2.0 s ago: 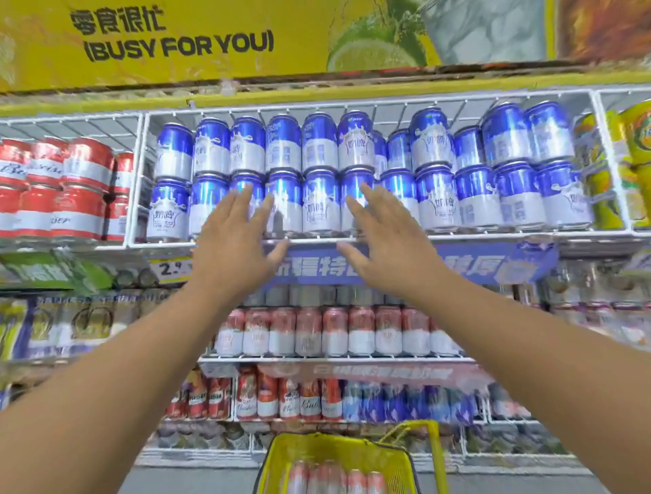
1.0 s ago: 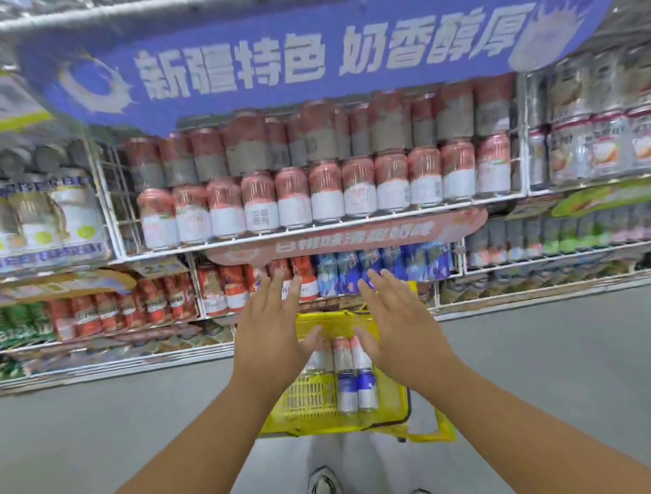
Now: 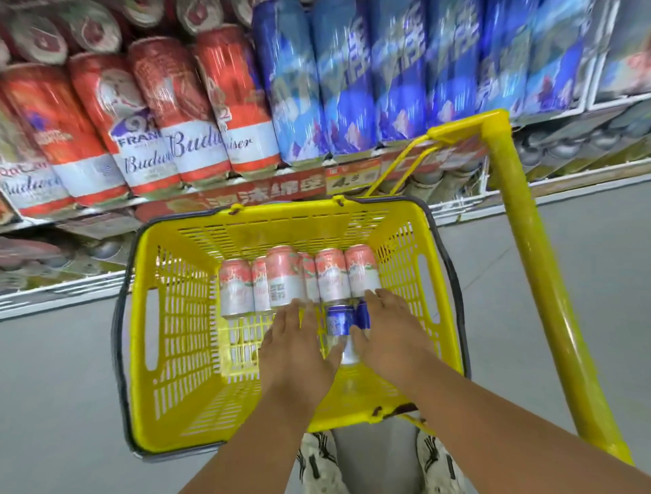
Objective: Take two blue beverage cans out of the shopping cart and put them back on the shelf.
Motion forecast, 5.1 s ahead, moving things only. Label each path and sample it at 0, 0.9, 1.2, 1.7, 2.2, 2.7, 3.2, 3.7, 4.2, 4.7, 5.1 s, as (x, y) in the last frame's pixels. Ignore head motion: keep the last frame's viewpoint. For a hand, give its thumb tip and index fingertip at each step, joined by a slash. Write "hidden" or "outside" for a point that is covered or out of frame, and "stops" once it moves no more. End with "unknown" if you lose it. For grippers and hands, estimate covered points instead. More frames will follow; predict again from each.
blue and white can: (342, 328) (332, 329) (323, 332) (322, 327) (288, 292) hidden hidden hidden hidden hidden hidden
blue and white can: (363, 318) (363, 327) (360, 331) (368, 325) (383, 281) hidden hidden hidden hidden hidden hidden
left hand: (342, 336)/(309, 294) (353, 337)/(331, 338) (341, 335)/(328, 343) (341, 331)/(326, 332) (320, 297)/(285, 274) unknown
right hand: (353, 324)/(368, 291) (355, 323)/(368, 318) (339, 331)/(355, 327) (348, 330)/(365, 307) (356, 292)/(377, 247) unknown

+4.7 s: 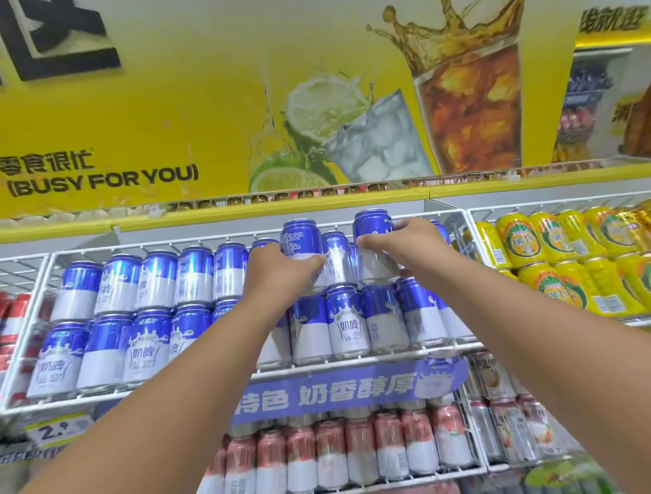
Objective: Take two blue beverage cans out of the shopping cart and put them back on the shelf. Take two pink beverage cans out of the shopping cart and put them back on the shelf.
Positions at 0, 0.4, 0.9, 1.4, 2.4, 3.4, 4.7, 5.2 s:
blue and white can: (376, 244) (376, 245) (369, 251) (369, 255) stops
left hand: (324, 253)/(305, 262) (327, 247)/(303, 256) (323, 257)/(289, 260) (316, 263)/(289, 255) (285, 466)/(270, 404) outside outside outside
right hand: (356, 240)/(382, 238) (352, 239)/(379, 244) (350, 247)/(377, 250) (356, 258)/(386, 239) (343, 469)/(358, 395) outside outside outside

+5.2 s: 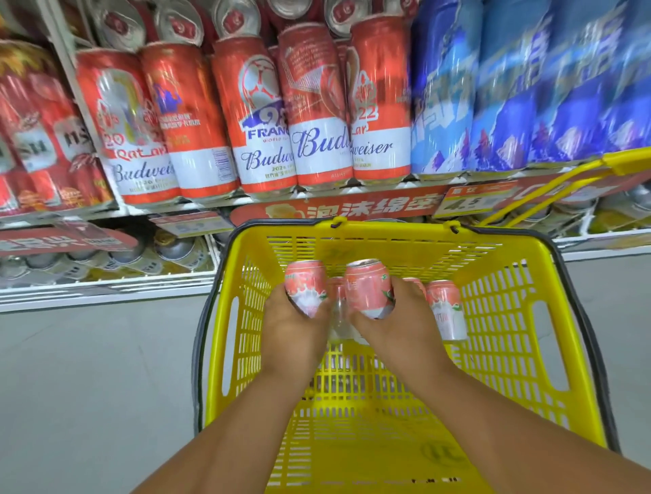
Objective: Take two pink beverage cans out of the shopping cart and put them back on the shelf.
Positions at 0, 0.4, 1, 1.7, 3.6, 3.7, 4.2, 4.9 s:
pink and white can: (370, 295) (387, 298) hidden hidden hidden hidden hidden hidden
left hand: (331, 297)/(311, 290) (334, 304)/(294, 284) unknown
right hand: (345, 310)/(365, 295) (358, 322)/(385, 279) (450, 270)/(559, 97) unknown

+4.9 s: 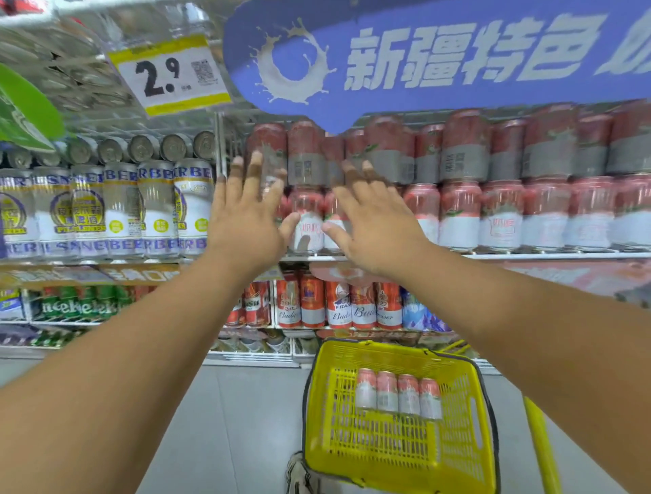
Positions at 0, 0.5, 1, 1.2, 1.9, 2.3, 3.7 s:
pink and white can: (366, 389) (366, 389) (366, 389) (366, 389) (366, 389) (362, 383) (360, 361)
pink and white can: (387, 392) (387, 392) (387, 392) (387, 392) (387, 392) (379, 390) (401, 371)
left hand: (296, 214)/(278, 172) (366, 323)/(343, 281) (374, 385)/(358, 354) (376, 390)/(361, 363) (375, 397)/(359, 371) (374, 392)/(361, 385) (372, 372)/(355, 353)
right hand: (329, 223)/(340, 184) (383, 321)/(389, 276) (393, 380)/(400, 348) (392, 386)/(398, 358) (380, 392)/(394, 377) (372, 387)/(392, 388) (390, 374)/(402, 363)

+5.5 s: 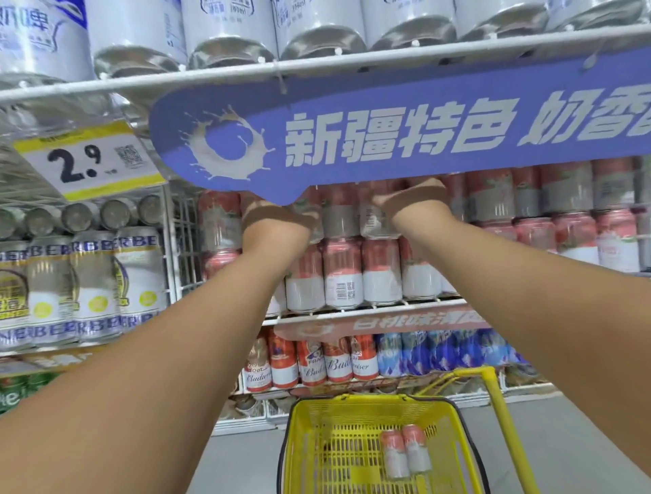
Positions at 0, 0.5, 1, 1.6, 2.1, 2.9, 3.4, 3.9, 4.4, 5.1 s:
pink and white can: (394, 453) (394, 453) (394, 453) (394, 453) (394, 453) (394, 453) (394, 453) (389, 445) (377, 443) (406, 422)
pink and white can: (416, 448) (416, 448) (416, 448) (416, 448) (416, 448) (416, 448) (416, 448) (407, 441) (409, 446) (454, 433)

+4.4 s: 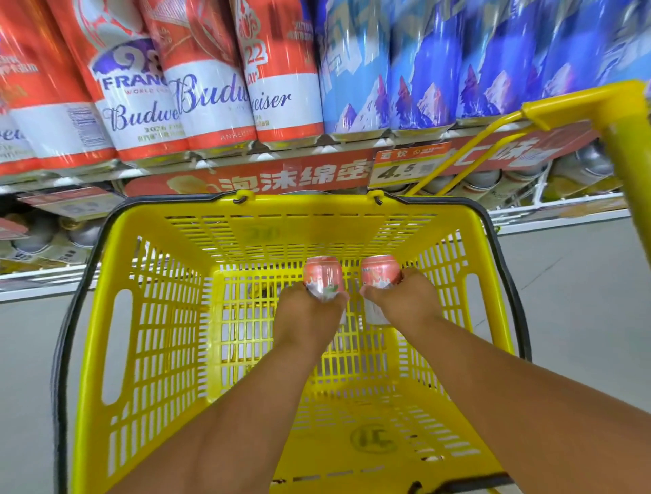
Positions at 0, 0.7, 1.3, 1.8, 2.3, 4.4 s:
pink and white can: (324, 285) (397, 159) hidden hidden hidden hidden
left hand: (343, 290)/(328, 299) (450, 197)/(385, 181) unknown
right hand: (361, 286)/(383, 284) (536, 222)/(576, 190) unknown

